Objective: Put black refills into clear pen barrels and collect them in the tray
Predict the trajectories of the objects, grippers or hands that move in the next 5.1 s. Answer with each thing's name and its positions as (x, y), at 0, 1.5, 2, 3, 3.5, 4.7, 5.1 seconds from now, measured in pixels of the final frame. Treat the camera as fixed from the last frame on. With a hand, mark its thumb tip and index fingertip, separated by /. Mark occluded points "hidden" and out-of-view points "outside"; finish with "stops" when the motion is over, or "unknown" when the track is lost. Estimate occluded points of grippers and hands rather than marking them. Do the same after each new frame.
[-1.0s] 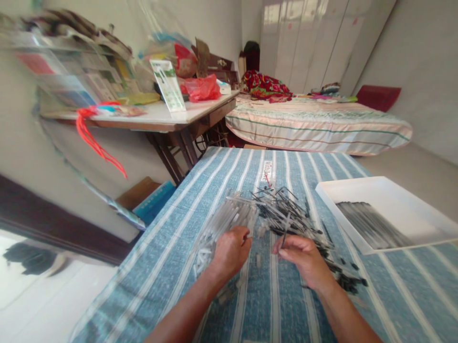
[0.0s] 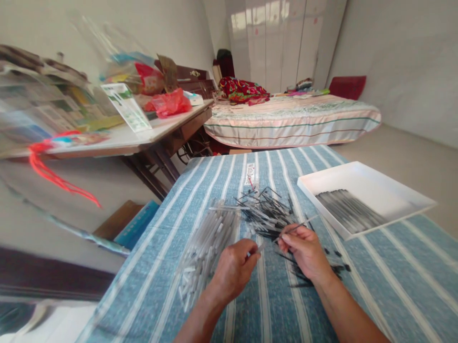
clear pen barrel with black refill: (298, 226) (231, 252) (250, 256) (239, 248) (243, 247) (254, 254) (254, 253)
left hand: (257, 255)/(258, 259) (232, 245)/(235, 242) (253, 260)/(252, 262) (245, 248)/(244, 250) (247, 250)/(246, 251) (255, 258)/(254, 261) (256, 258)/(254, 262)
right hand: (283, 236)/(284, 235) (250, 270)/(251, 272) (274, 238)/(277, 236) (289, 231)/(289, 231) (306, 223)/(307, 227) (265, 240)/(264, 238) (263, 241)/(262, 241)

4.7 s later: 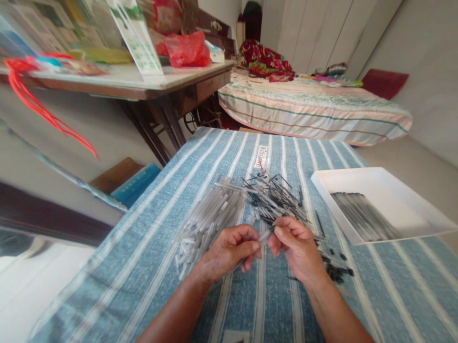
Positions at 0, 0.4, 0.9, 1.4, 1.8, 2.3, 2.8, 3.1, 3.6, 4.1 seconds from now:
clear pen barrel with black refill: (260, 240) (261, 239) (264, 243) (266, 250) stops
left hand: (262, 245)/(259, 247) (262, 245)/(259, 248) (262, 253)/(260, 256) (263, 257)/(261, 258) (262, 258)/(259, 256) (262, 262)/(258, 258) (263, 263)/(259, 258) (263, 263)/(259, 258) (263, 263)/(258, 259) (260, 258)/(257, 262)
right hand: (276, 229)/(274, 226) (274, 230)/(271, 228) (274, 239)/(270, 238) (274, 244)/(276, 250) (273, 245)/(274, 249) (270, 245)/(273, 250) (270, 242)/(281, 260) (270, 242)/(282, 259) (270, 245)/(280, 257) (269, 241)/(280, 255)

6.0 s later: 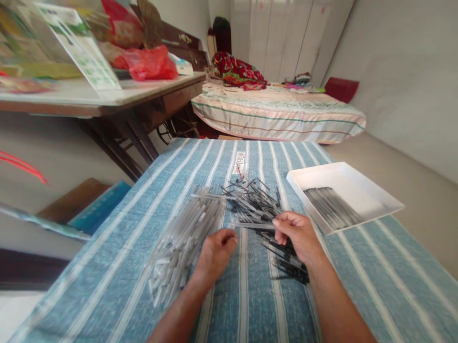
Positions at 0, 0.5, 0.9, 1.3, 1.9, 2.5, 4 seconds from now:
clear pen barrel with black refill: (259, 226) (247, 233) (248, 231) (247, 234) (236, 234) (233, 238) (235, 234)
left hand: (237, 239)/(239, 239) (219, 229)/(217, 231) (218, 228)/(214, 232) (221, 230)/(217, 232) (228, 231)/(227, 228) (229, 233)/(225, 231) (220, 230)/(217, 222)
right hand: (273, 221)/(276, 228) (266, 228)/(268, 234) (266, 228)/(269, 234) (262, 228)/(265, 234) (244, 243)/(246, 247) (238, 248)/(242, 252) (249, 244)/(249, 248)

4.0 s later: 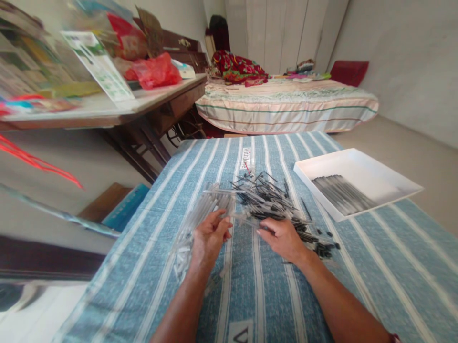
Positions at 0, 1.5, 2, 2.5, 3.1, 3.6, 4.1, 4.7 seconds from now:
clear pen barrel with black refill: (245, 222) (350, 164) (347, 184) hidden hidden hidden hidden hidden
left hand: (231, 219)/(228, 212) (224, 221)/(224, 222) (217, 218)/(217, 220) unknown
right hand: (259, 230)/(259, 235) (348, 176)/(351, 180) (348, 188)/(354, 191) (284, 215)/(285, 221) (285, 223)/(283, 225) (285, 230)/(285, 230) (285, 231)/(284, 230) (285, 233)/(283, 233)

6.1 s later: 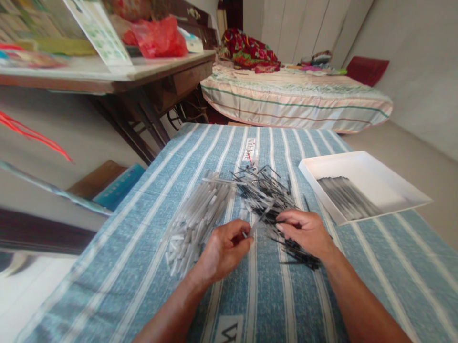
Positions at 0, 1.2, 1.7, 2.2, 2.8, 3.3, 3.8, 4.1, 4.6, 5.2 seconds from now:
clear pen barrel: (254, 227) (254, 230) (265, 235) (267, 236) (268, 239) (269, 243) stops
left hand: (251, 240)/(250, 242) (251, 239)/(250, 243) (251, 244)/(253, 247) (253, 247)/(257, 251) (254, 250)/(257, 257) (257, 259)/(256, 263) stops
right hand: (278, 227)/(276, 224) (294, 240)/(293, 246) (287, 231)/(286, 228) (283, 235)/(281, 232) (283, 235)/(280, 233) (283, 236)/(278, 232) (279, 238)/(279, 240) (278, 235)/(284, 246) (276, 229)/(293, 250) (278, 229)/(288, 248)

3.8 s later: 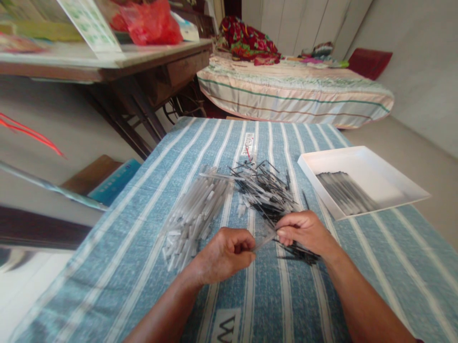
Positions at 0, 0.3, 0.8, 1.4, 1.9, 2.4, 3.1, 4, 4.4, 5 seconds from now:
clear pen barrel: (266, 240) (265, 240) (266, 240) (266, 239) (266, 242) (264, 239) (266, 241) (261, 235) (226, 222) (222, 208)
left hand: (254, 257)/(252, 260) (253, 256)/(251, 259) (251, 254)/(250, 259) (251, 254)/(251, 257) (252, 254)/(251, 257) (253, 255)/(251, 257) (251, 255)/(251, 257) (254, 247)/(251, 252) (243, 223)/(237, 223) (235, 216)/(233, 218)
right hand: (276, 233)/(276, 236) (275, 231)/(281, 241) (274, 224)/(290, 245) (275, 224)/(285, 243) (273, 227)/(284, 241) (274, 226)/(279, 237) (274, 225)/(287, 239) (268, 231)/(273, 232) (273, 221)/(275, 225) (270, 233)/(270, 238)

